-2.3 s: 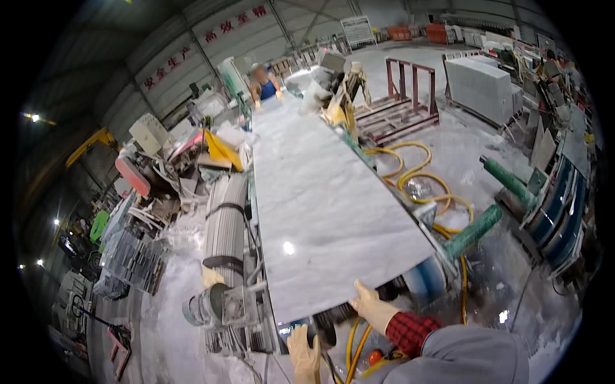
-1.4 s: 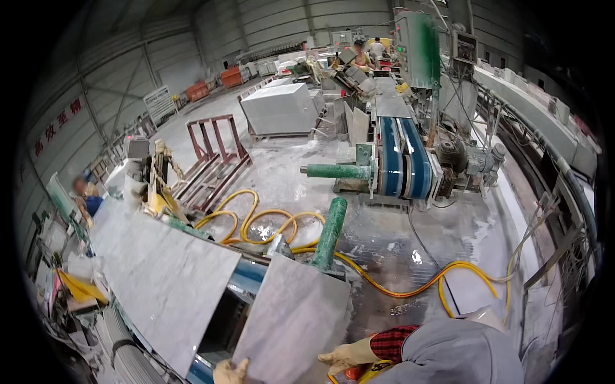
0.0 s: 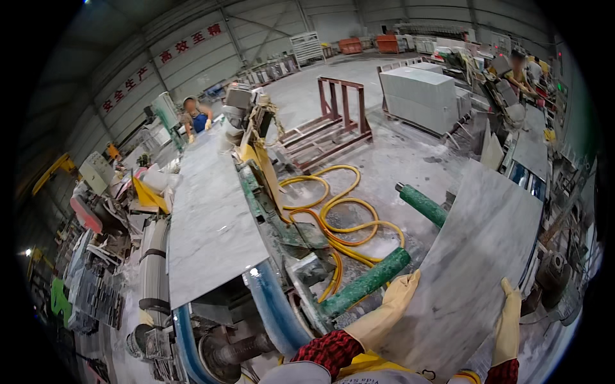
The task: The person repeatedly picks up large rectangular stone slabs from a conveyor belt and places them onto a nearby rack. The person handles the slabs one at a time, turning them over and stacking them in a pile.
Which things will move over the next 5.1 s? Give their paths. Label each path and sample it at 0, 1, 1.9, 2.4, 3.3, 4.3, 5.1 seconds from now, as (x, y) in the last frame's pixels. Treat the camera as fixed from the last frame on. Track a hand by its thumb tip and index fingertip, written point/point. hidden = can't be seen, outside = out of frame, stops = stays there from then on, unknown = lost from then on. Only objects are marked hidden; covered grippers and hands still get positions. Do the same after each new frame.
rectangular grey-white marble slab: (463, 274) (487, 268) (512, 222) (509, 227) (514, 214) (524, 190) (524, 190)
left hand: (420, 271)/(416, 286) (461, 244)/(455, 252) (461, 246)/(458, 259) (465, 260)/(467, 269) (491, 237)/(490, 239) (503, 209)/(505, 210) (397, 170)/(398, 171)
right hand: (504, 277)/(505, 276) (515, 270)/(517, 269) (508, 293)/(497, 299) (507, 288)/(493, 289) (522, 258)/(510, 261) (521, 252)/(508, 259) (520, 247)/(509, 252)

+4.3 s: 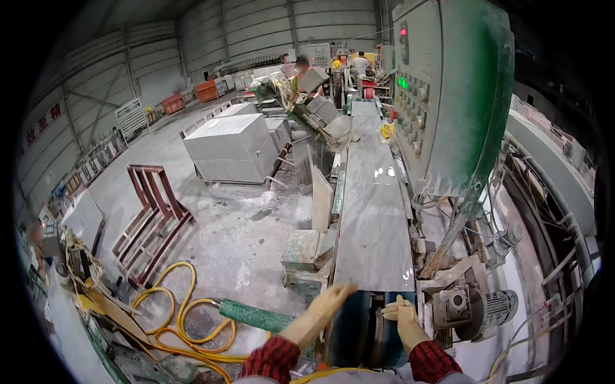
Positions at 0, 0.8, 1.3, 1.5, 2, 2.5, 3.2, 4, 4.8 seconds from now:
left hand: (347, 291)/(353, 285) (190, 318)/(195, 312) (340, 333)/(348, 343) (341, 333)/(347, 345) (315, 363)/(325, 364) outside outside unknown
right hand: (400, 295)/(388, 306) (396, 288)/(385, 298) (397, 288)/(389, 301) (398, 288)/(390, 302) (394, 279)/(383, 290) (342, 298)/(332, 312) outside outside outside

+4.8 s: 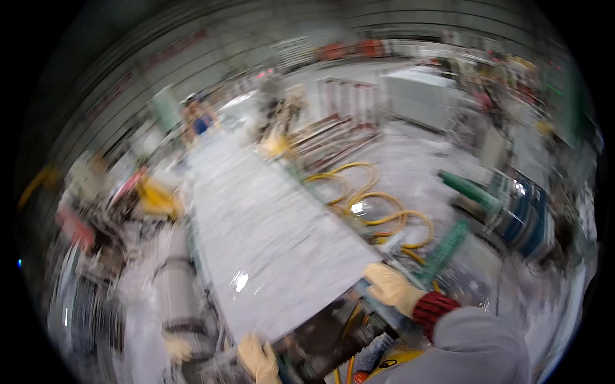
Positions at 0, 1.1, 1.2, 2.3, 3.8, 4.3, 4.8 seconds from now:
right hand: (370, 288)/(366, 272) (362, 290)/(358, 276) (362, 290)/(358, 276) (357, 300)/(356, 298) (361, 276)/(354, 267) stops

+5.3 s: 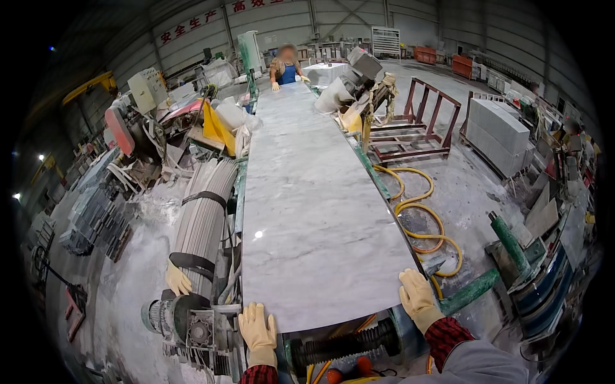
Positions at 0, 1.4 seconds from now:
left hand: (270, 317)/(261, 306) (283, 319)/(266, 309)
right hand: (404, 288)/(404, 276) (380, 282)/(378, 271)

